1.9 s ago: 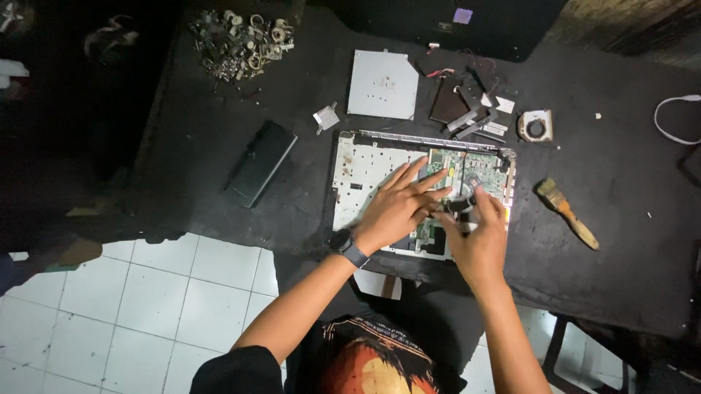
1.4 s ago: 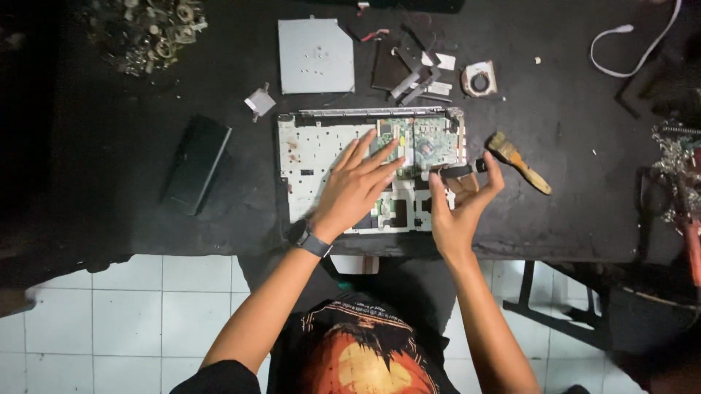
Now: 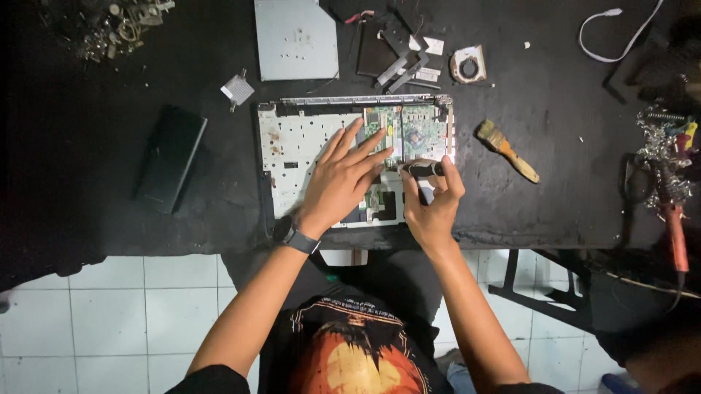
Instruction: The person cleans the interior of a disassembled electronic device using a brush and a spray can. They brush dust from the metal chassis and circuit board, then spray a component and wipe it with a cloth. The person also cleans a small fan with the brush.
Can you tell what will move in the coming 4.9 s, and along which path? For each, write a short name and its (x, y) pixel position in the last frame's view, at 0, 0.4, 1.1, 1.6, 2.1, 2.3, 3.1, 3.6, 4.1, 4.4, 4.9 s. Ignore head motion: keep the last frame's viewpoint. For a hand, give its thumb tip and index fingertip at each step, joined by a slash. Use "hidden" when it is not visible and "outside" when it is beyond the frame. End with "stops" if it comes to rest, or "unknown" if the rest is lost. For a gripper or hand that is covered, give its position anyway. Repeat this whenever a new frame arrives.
small black and silver spray can: (425, 169) (408, 162) (404, 167) (408, 170) (406, 170) (403, 172) (398, 167) (397, 169) (448, 269) (423, 274) (410, 267)
left hand: (382, 170)/(394, 152) (382, 173)/(393, 157) (381, 174)/(391, 157) (380, 174)/(391, 158) (381, 174)/(392, 155) (380, 175)/(389, 158) (380, 175)/(391, 157) (381, 175)/(392, 159) (395, 174)/(400, 149) (421, 199)/(419, 147) (431, 200)/(435, 149)
right hand: (407, 177)/(447, 158) (399, 175)/(426, 146) (390, 172)/(415, 149) (396, 176)/(428, 147) (396, 178)/(422, 155) (393, 176)/(415, 150) (397, 175)/(408, 152) (394, 178)/(400, 161) (425, 272)/(441, 270) (409, 286)/(422, 273) (402, 282)/(409, 272)

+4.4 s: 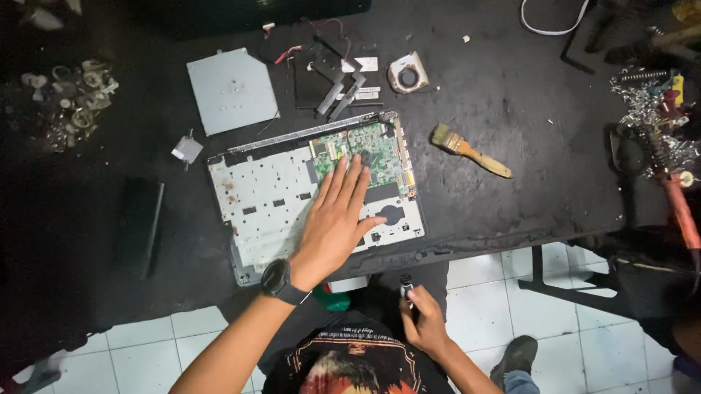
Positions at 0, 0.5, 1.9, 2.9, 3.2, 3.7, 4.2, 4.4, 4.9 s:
small black and silver spray can: (407, 291) (397, 287) (430, 172) (419, 191) stops
small silver cooling fan: (407, 74) (407, 74) (407, 74) (398, 178) (336, 310) (328, 298) (326, 278) (325, 270) (324, 260)
wooden-handled paintbrush: (470, 151) (470, 151) (470, 151) (470, 151) (470, 151) (464, 139) (488, 137) (485, 159) (396, 266)
left hand: (384, 217)/(369, 166) (397, 215)/(387, 164) (271, 316)/(230, 314) (268, 340)/(270, 332) (349, 328)/(347, 323) (324, 304)/(336, 284) (324, 294)/(325, 276) (321, 286)/(329, 270) (325, 283)/(325, 256)
right hand: (404, 303)/(409, 289) (398, 299)/(399, 289) (429, 191)/(440, 161) (411, 181)/(413, 173) (354, 297)/(344, 272) (452, 167)/(478, 142) (490, 139)/(495, 136) (488, 172)/(488, 161) (405, 279)/(406, 266)

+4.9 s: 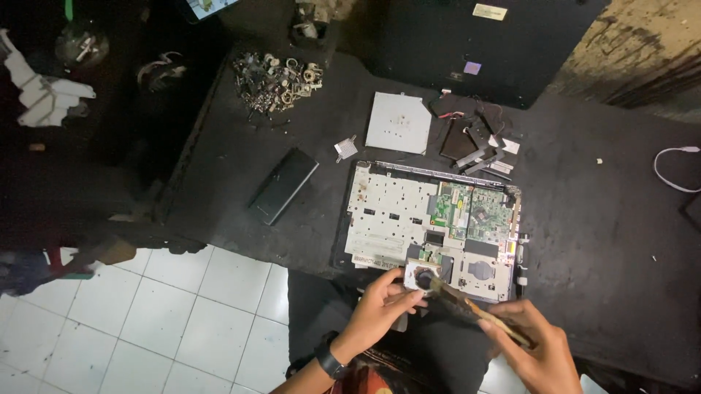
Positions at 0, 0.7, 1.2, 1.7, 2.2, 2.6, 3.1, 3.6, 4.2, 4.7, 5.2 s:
small silver cooling fan: (422, 277) (432, 291) (438, 292) (435, 289) (431, 288) (435, 293) (437, 292) (446, 299) (443, 300) (438, 297) (430, 274)
wooden-handled paintbrush: (480, 312) (492, 306) (500, 295) (504, 292) (502, 286) (509, 280) (521, 289) (514, 283) (516, 285) (511, 285) (480, 298)
left hand: (419, 295)/(418, 275) (427, 309)/(423, 279) (430, 309)/(435, 287) (422, 298)/(428, 278) (414, 293)/(418, 271) (420, 296)/(420, 272) (421, 296)/(422, 271) (429, 301)/(433, 276) (426, 303)/(430, 277) (421, 300)/(426, 275) (414, 289)/(415, 265)
right hand: (485, 326)/(488, 316) (484, 306)/(499, 306) (488, 303)/(502, 300) (504, 282)/(502, 289) (513, 274)/(513, 282) (526, 268)/(521, 276) (535, 264)/(529, 272) (532, 266)/(528, 274) (532, 268)/(527, 272) (526, 265)/(518, 270) (480, 286)/(490, 291)

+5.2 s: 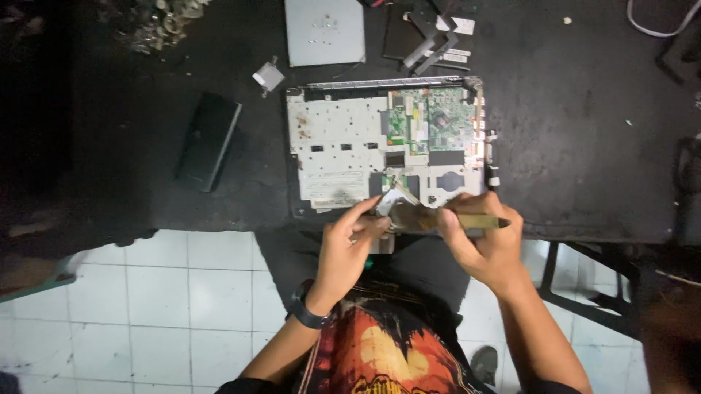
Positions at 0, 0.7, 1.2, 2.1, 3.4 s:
small silver cooling fan: (396, 206) (402, 211) (405, 210) (401, 215) (398, 232)
wooden-handled paintbrush: (451, 220) (462, 216) (450, 221) (456, 214) (472, 236)
left hand: (383, 226)/(380, 199) (391, 229)/(387, 201) (397, 232)/(394, 206) (394, 232)/(389, 211) (395, 236)/(395, 230)
right hand: (450, 207)/(461, 209) (455, 206)/(468, 210) (453, 208)/(464, 213) (448, 210)/(461, 212) (475, 225)/(492, 226)

